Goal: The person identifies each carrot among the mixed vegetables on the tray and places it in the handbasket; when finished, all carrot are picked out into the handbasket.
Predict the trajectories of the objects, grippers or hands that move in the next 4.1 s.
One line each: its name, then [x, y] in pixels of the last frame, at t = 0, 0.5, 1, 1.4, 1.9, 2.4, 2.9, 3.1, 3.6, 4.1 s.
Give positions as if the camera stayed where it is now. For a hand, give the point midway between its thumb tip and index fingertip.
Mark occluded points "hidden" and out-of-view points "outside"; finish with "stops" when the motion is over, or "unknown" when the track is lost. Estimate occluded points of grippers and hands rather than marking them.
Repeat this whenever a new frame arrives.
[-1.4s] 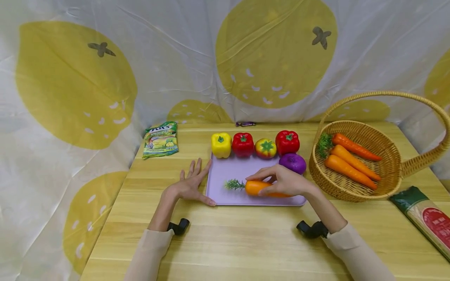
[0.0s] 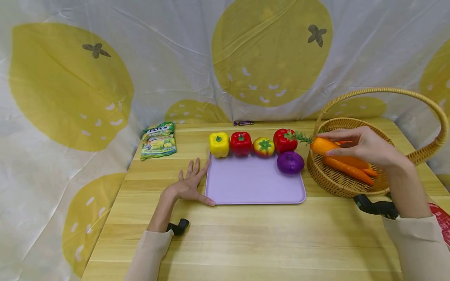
orange carrot with green leaves: [337, 152] [363, 141] [363, 142] [361, 145] [358, 148] [357, 149] [352, 158] stops
right hand: [320, 146] [346, 132] [346, 131] [345, 135] [340, 139] [337, 141] [334, 148] stops

